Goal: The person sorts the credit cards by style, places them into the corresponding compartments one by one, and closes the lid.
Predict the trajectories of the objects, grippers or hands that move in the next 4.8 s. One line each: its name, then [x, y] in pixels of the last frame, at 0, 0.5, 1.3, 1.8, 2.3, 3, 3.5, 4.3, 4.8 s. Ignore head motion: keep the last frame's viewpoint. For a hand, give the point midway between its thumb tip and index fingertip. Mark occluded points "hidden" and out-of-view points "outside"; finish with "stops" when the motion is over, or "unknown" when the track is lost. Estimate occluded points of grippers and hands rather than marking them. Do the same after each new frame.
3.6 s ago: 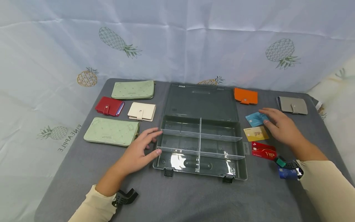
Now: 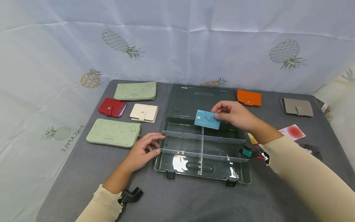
light blue VIP card: [207, 120] [191, 122] [183, 130] stops
gold VIP card: [253, 139] [253, 139] [253, 139] [253, 139] [253, 139] [253, 139] [253, 139] [261, 134] [259, 135]
right hand: [215, 114] [196, 117] [187, 126] [185, 128] [185, 128] [206, 127] [237, 126] [265, 133] [260, 136]

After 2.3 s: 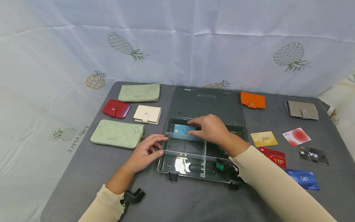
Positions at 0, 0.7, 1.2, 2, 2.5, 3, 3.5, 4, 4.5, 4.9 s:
gold VIP card: [264, 139] [264, 139] [264, 139] [265, 137] [263, 138] [264, 136] [263, 128] [244, 127] [228, 134] [226, 138]
right hand: [188, 130] [209, 129] [240, 128] [269, 136] [264, 139] [267, 132] [267, 123] [247, 122] [229, 129] [226, 133]

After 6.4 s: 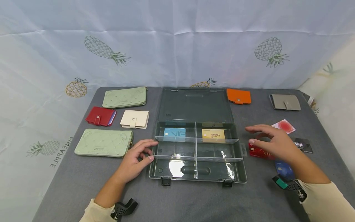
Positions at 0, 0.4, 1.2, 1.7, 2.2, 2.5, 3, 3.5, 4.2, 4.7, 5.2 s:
red VIP card: [260, 152] [260, 152] [262, 152] [262, 150] [265, 143] [255, 138] [218, 140] [192, 143] [176, 149] [173, 152] [172, 150]
right hand: [250, 136] [265, 149] [266, 153] [267, 150] [273, 138] [266, 133] [228, 135] [199, 138] [179, 146] [178, 150] [175, 150]

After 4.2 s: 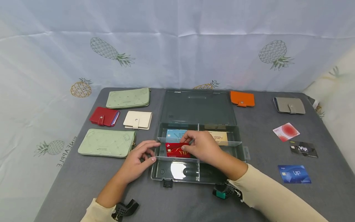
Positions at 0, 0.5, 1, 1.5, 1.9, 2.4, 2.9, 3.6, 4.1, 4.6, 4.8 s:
dark blue VIP card: [294, 174] [294, 174] [294, 174] [294, 174] [294, 174] [294, 174] [294, 174] [296, 174] [298, 176] [291, 169] [281, 162]
right hand: [182, 148] [180, 151] [177, 151] [181, 152] [202, 150] [239, 155] [286, 168] [300, 175] [305, 171] [299, 163] [291, 157]

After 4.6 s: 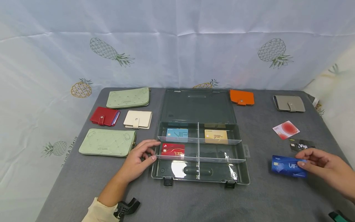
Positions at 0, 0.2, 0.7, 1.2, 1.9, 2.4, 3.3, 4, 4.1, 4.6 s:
dark blue VIP card: [290, 166] [279, 159] [244, 150] [224, 150] [215, 153] stops
right hand: [299, 161] [290, 155] [254, 144] [231, 145] [224, 152] [225, 150] [271, 143] [313, 139] [316, 141] [314, 147]

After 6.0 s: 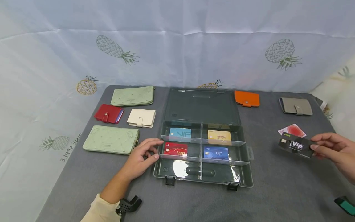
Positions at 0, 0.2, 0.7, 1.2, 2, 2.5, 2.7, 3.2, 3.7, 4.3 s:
black VIP card: [296, 146] [281, 147] [244, 154] [213, 160] [177, 167] [171, 168] stops
right hand: [316, 144] [298, 145] [260, 152] [226, 157] [184, 165] [178, 168] [178, 170] [187, 170] [232, 150] [296, 132]

